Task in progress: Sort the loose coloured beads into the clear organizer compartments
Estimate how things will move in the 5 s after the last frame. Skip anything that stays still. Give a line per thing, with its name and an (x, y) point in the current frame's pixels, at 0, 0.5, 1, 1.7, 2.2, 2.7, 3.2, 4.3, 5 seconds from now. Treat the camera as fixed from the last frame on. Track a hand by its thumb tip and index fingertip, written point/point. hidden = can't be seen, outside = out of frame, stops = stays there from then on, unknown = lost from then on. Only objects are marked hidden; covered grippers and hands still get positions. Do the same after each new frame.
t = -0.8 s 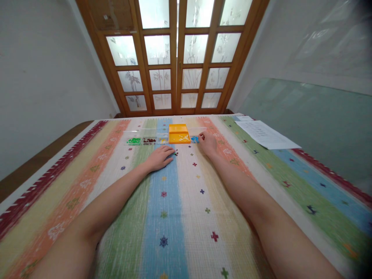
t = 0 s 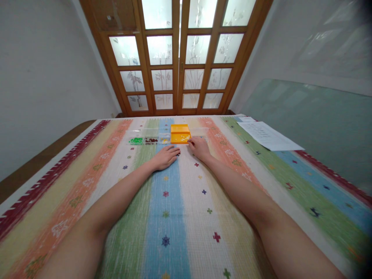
left hand: (177, 158)/(182, 153) (166, 146)/(170, 144) (146, 136)/(152, 135) (175, 157)/(180, 156) (171, 155)/(171, 155) (157, 144)/(157, 144) (137, 139)/(137, 139) (175, 158)/(177, 157) (164, 149)/(166, 148)
right hand: (190, 143)/(188, 143) (189, 144)/(187, 145) (188, 144)/(187, 146) (188, 145)/(186, 146) (186, 148)/(184, 148) (181, 154)/(180, 155) stops

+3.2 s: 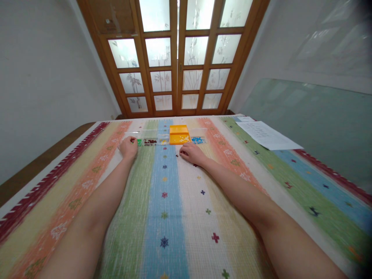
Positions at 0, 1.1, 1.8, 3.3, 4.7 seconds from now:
left hand: (136, 140)/(136, 140) (174, 159)/(176, 157) (163, 150)/(165, 149) (172, 156)/(173, 156) (136, 139)/(139, 137)
right hand: (181, 153)/(181, 155) (181, 153)/(181, 154) (180, 155)/(180, 156) (182, 153)/(181, 154) (172, 156)/(170, 157)

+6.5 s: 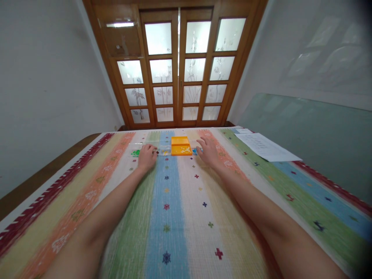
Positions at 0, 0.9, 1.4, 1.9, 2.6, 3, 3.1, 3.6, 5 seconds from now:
left hand: (155, 151)/(157, 150) (174, 157)/(176, 152) (177, 162)/(179, 160) (177, 161)/(179, 159) (173, 156)/(175, 152) (171, 158)/(171, 149) (172, 159)/(171, 151) (163, 149)/(162, 141) unknown
right hand: (198, 147)/(197, 142) (198, 156)/(196, 155) (190, 142)/(190, 142) (191, 142)/(189, 136) (180, 157)/(177, 149) stops

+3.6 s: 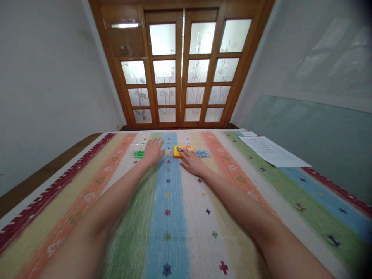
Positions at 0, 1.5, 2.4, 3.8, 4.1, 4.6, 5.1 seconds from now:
orange plastic case with picture lid: (184, 150) (184, 150) (193, 151) (215, 149) stops
clear box for blue beads: (202, 153) (202, 153) (211, 154) (235, 151) stops
clear box of green beads: (138, 153) hidden (150, 155) (174, 150) stops
clear box of dark brown beads: (154, 154) (154, 154) (163, 156) (185, 150) stops
right hand: (181, 163)/(179, 152) (182, 163)/(179, 152) (184, 159)/(185, 151) (190, 161)/(189, 153) (190, 163)/(189, 154) (183, 181)/(182, 165) unknown

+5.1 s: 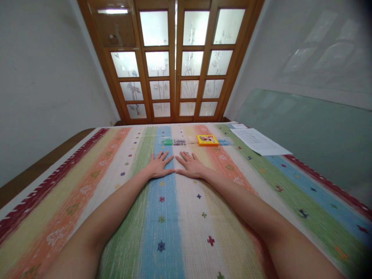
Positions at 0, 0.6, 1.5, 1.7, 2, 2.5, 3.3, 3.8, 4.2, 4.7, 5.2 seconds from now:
orange plastic case with picture lid: (207, 140) (207, 140) (207, 140) (207, 140) (206, 140) (200, 140) (180, 144) stops
clear box for blue beads: (224, 142) (224, 142) (224, 142) (224, 142) (217, 140) (213, 142) (199, 146) (178, 160) (169, 158) (171, 154) (169, 152)
clear box of green beads: (167, 142) (167, 142) (167, 142) (167, 142) (168, 142) (161, 144) (140, 147) stops
clear box of dark brown beads: (180, 142) (180, 142) (180, 142) (180, 142) (179, 142) (172, 143) (152, 145) stops

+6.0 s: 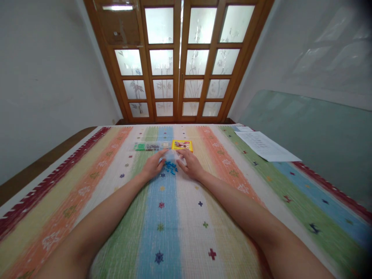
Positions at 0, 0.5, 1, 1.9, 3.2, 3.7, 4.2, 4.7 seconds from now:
orange plastic case with picture lid: (183, 146) (183, 146) (183, 146) (179, 148) (174, 145) (174, 146) (174, 147) (171, 143)
clear box for blue beads: (171, 156) (173, 157) (199, 147) (205, 148) stops
left hand: (165, 160)/(168, 151) (171, 165)/(174, 157) (166, 166)/(170, 162) (178, 177)/(182, 170) (158, 154)/(159, 154) (158, 153)/(161, 152) (156, 151)/(159, 150) (164, 157)/(163, 144)
right hand: (177, 162)/(175, 152) (174, 164)/(173, 150) (201, 149)/(199, 141) (180, 155)/(179, 145) (184, 145)/(181, 145) (187, 147)/(186, 148) (188, 149)/(186, 148) (180, 143)/(177, 139)

